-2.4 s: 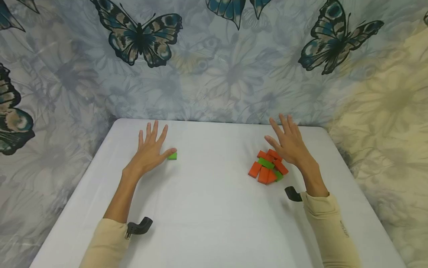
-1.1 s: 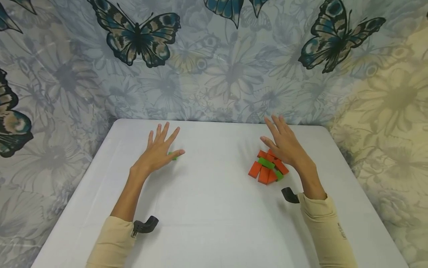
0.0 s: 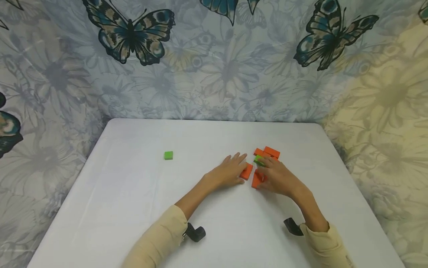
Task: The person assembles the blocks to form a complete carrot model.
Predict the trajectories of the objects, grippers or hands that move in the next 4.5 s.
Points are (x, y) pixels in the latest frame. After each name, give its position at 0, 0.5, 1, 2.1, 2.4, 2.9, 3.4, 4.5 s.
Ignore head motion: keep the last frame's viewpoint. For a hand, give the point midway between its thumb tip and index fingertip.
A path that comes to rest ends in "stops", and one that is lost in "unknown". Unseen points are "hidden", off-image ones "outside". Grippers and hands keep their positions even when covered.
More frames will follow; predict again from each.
orange rectangular block: (247, 172) (240, 173) (213, 163) (200, 169) (202, 170) stops
orange rectangular block: (257, 179) (254, 179) (234, 165) (208, 169) (209, 170) stops
left hand: (252, 175) (250, 172) (221, 163) (208, 167) (210, 167) (211, 167) (214, 176) (215, 177)
right hand: (263, 181) (258, 181) (238, 167) (213, 171) (212, 172) (213, 172) (248, 156) (289, 168)

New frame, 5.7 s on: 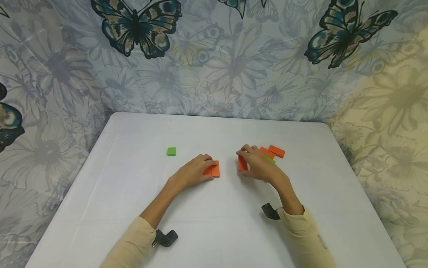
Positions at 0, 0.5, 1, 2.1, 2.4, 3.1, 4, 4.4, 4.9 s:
orange rectangular block: (242, 163) (229, 167) (224, 168) stops
small orange square block: (263, 150) (263, 150) (263, 150) (263, 150) (263, 150) (263, 150) (258, 149) (255, 151) (252, 151)
right hand: (245, 164) (231, 168) (226, 170) (224, 170) (224, 170) (226, 167) (268, 154) (261, 152) (259, 153)

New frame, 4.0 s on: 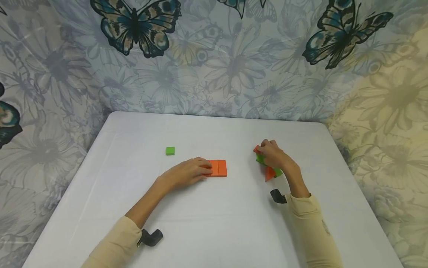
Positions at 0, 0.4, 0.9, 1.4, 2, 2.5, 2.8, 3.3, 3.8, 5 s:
small orange square block: (257, 149) (253, 150) (251, 150) (249, 151) (231, 167) (212, 187) (212, 187) (209, 181) stops
right hand: (266, 153) (259, 151) (257, 152) (256, 153) (237, 170) (217, 189) (220, 193) (221, 198) (220, 197) (272, 156)

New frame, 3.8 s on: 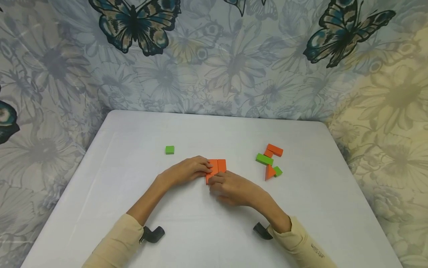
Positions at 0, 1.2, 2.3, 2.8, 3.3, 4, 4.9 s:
small orange square block: (269, 153) hidden (284, 164) (280, 159) (263, 161) (228, 179) (219, 180)
right hand: (220, 197) (272, 155) (290, 168) (287, 163) (270, 165) (235, 181) (224, 182)

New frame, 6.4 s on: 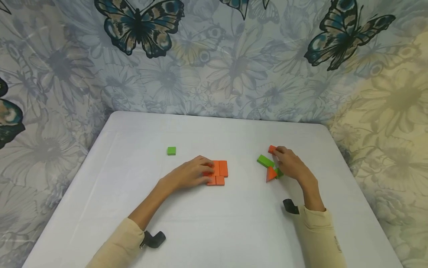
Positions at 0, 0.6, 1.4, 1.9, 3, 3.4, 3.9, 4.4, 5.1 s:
orange rectangular block: (274, 150) (282, 156) (267, 158) (226, 186) (215, 189) stops
orange triangular block: (271, 174) (271, 174) (271, 174) (271, 174) (271, 174) (271, 174) (271, 174) (268, 178) (263, 182)
right hand: (281, 157) (293, 161) (277, 162) (236, 188) (221, 191) (224, 191) (224, 192) (256, 174) (272, 185)

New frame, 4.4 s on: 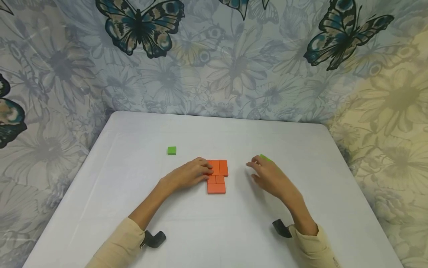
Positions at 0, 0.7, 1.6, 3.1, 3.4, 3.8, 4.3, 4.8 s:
orange triangular block: (267, 177) (263, 181) (216, 196) stops
green rectangular block: (264, 158) (264, 158) (264, 158) (265, 161) (264, 161) (259, 157) (236, 149) (216, 152)
right hand: (255, 173) (272, 184) (224, 198) (272, 162) (274, 162) (269, 158) (245, 151) (226, 154)

